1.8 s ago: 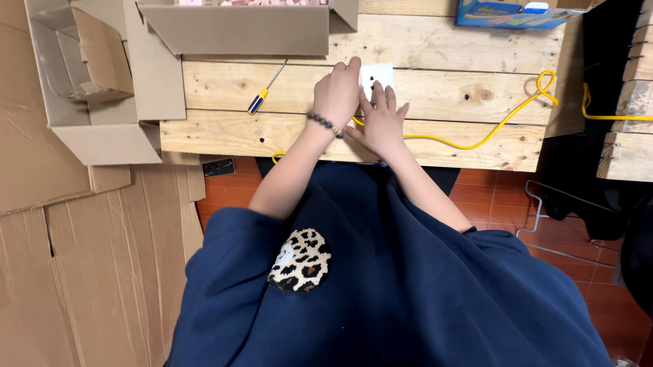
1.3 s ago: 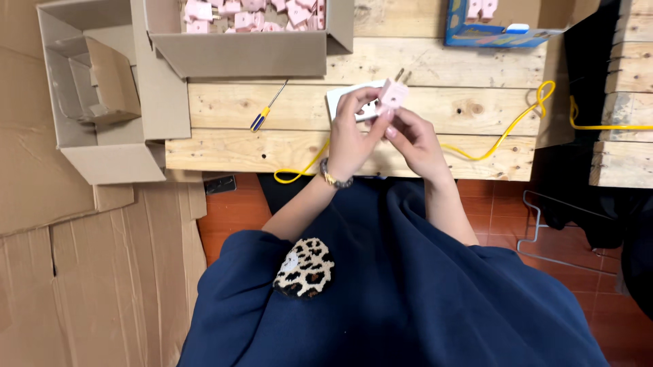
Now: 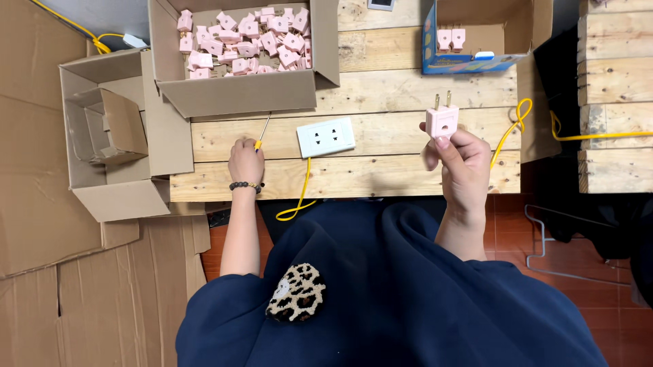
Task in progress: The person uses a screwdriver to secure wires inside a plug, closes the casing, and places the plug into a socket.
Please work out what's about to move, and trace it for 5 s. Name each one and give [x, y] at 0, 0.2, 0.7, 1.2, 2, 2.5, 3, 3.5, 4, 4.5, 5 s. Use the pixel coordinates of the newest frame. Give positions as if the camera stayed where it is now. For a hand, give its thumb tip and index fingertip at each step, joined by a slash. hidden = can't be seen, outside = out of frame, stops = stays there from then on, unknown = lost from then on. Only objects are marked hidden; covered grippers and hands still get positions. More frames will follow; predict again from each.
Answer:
yellow and blue screwdriver: [259, 142] [259, 144] [362, 173] [383, 168] [405, 162] [397, 152] [396, 148] [389, 146] [386, 144] [386, 143] [365, 115]
pink plug body: [442, 121] [443, 120] [440, 120] [434, 129] [437, 128] [436, 128] [442, 125] [435, 126] [430, 127] [423, 128] [382, 127]
pink plug cover: [442, 121] [443, 120] [440, 120] [434, 129] [436, 128] [435, 128] [441, 125] [434, 126] [429, 127] [421, 128] [382, 127]
yellow cable: [496, 157] [494, 155] [494, 163] [495, 173] [498, 184] stops
left hand: [261, 151]/[255, 144] [258, 151]/[257, 141] [350, 192]/[351, 182] [362, 184]/[376, 177] [402, 177]/[398, 152] [400, 172]/[387, 138] [402, 172]/[377, 124] [401, 156]/[352, 152] [396, 150]/[349, 154] [400, 148]/[352, 152] [381, 115]/[354, 117]
right hand: [439, 138]/[428, 127] [438, 138]/[427, 126] [434, 135]/[432, 124] [428, 143]/[430, 129] [431, 137]/[427, 144] [431, 137]/[426, 145] [437, 134]/[431, 140] [430, 136]/[426, 144] [426, 137]/[423, 138] [419, 137]/[416, 143] [376, 131]/[375, 133]

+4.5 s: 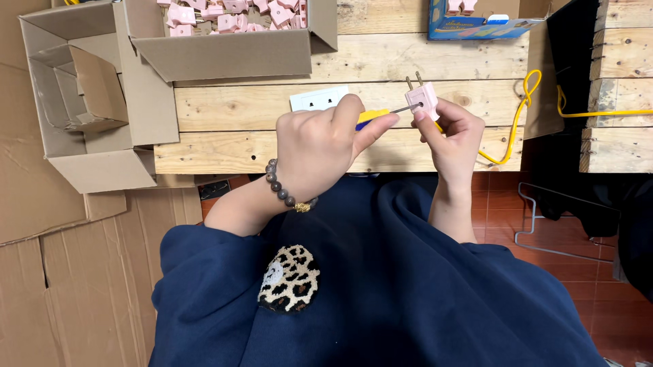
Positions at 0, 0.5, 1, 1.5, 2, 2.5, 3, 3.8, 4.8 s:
yellow and blue screwdriver: [383, 114] [357, 84] hidden hidden hidden [359, 93] [357, 95] [345, 98] [340, 106]
pink plug body: [422, 100] [378, 98] [377, 103] [374, 100] [375, 100] [374, 100] [374, 100] [376, 101] [386, 96]
pink plug cover: [420, 100] [378, 98] [377, 103] [374, 100] [375, 100] [374, 100] [374, 100] [375, 101] [385, 96]
left hand: [398, 120]/[344, 124] [378, 84]/[348, 86] [380, 87]/[365, 80] [364, 89]/[358, 77] [363, 93]/[359, 86] [359, 100]/[360, 81] [367, 103]/[357, 77] [350, 90]/[328, 110] [342, 102]/[327, 117]
right hand: [418, 109]/[414, 116] [372, 103]/[371, 105] [372, 104]/[372, 113] [373, 105]/[370, 109] [373, 106]/[370, 96] [373, 107]/[369, 96] [376, 105]/[370, 95] [373, 107]/[372, 94] [391, 105]/[391, 88]

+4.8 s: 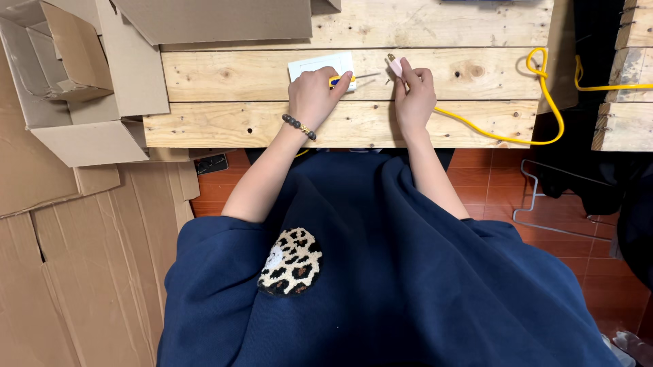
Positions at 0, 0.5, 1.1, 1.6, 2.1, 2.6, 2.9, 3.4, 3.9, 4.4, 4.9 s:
yellow and blue screwdriver: [351, 79] [373, 74] [404, 62] stops
pink plug body: [396, 67] [421, 59] [447, 59] [449, 64] [450, 58] [452, 59] [450, 56] [438, 58] [433, 61] [422, 66] [425, 67]
pink plug cover: [395, 67] [420, 59] [446, 59] [449, 62] [417, 34] [401, 118] hidden hidden hidden hidden hidden
yellow cable: [508, 140] [517, 144] [529, 143] [533, 138] [532, 137] [530, 138] [528, 138] [522, 140] [516, 137] [511, 133] [517, 138]
brass plug pin: hidden hidden hidden hidden [448, 49] [450, 50] [448, 46] [435, 52] [413, 58] [405, 60] [420, 68]
brass plug pin: hidden hidden hidden hidden [457, 49] [459, 51] [457, 48] [445, 51] [396, 72] stops
left hand: [350, 74]/[332, 90] [371, 94]/[378, 83] [413, 91]/[416, 58] [446, 84]/[457, 55] [415, 58]/[414, 28] [399, 129]/[401, 116] [435, 110]/[438, 101] [436, 118]/[441, 118] [438, 114]/[440, 116] [431, 108]/[436, 107] [435, 117]/[432, 120]
right hand: [401, 78]/[402, 58] [420, 67]/[427, 51] [457, 69]/[444, 63] [469, 68]/[448, 75] [462, 68]/[444, 72] [467, 69]/[448, 76] [461, 67]/[444, 72] [450, 70]/[440, 62] [440, 65]/[442, 49] [434, 72]/[433, 61] [426, 73]/[419, 70]

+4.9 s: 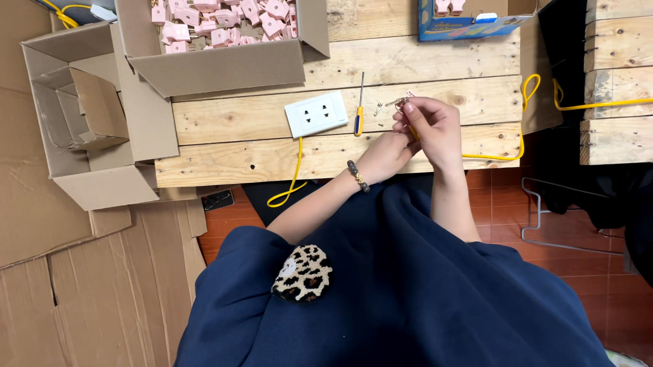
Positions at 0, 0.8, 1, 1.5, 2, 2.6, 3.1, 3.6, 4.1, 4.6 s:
yellow cable: [496, 158] [512, 160] [509, 160] [496, 157] [493, 153] [492, 152] [499, 156] [501, 152] [503, 149] [446, 121]
brass plug pin: [398, 102] [414, 112] [411, 114] [396, 110] [400, 109] [400, 100] [371, 103] stops
left hand: [419, 143]/[417, 146] [403, 105]/[413, 103] [399, 106]/[407, 105] [386, 103]/[394, 101] [393, 107]/[399, 108] [393, 98]/[401, 94] [366, 99]/[369, 103] [428, 142]/[429, 138] [429, 140]/[435, 139] [342, 46]/[355, 41]
right hand: [406, 105]/[400, 103] [428, 112]/[428, 105] [421, 113]/[424, 107] [410, 110]/[408, 109] [412, 113]/[412, 111] [413, 113]/[411, 114] [456, 103]/[456, 103] [471, 101]/[466, 97] [467, 117]/[459, 107] [419, 120]/[417, 108]

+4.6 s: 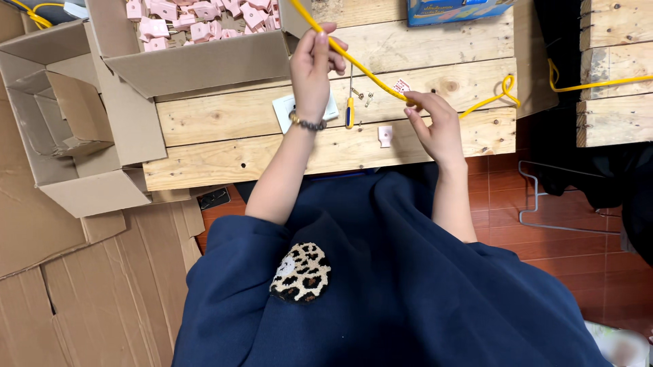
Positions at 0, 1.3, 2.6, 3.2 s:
pink plug body: [402, 89] [402, 89] [417, 88] [393, 131]
yellow cable: [433, 109] [454, 126] [473, 136] [473, 136]
brass plug pin: [357, 93] [355, 96] [370, 90] [361, 160]
left hand: [322, 34]/[336, 28] [353, 110]/[357, 103] [358, 93]/[365, 85] [359, 136]/[366, 133]
right hand: [406, 108]/[404, 96] [418, 103]/[428, 87] [433, 95]/[412, 77] [385, 148]/[397, 109]

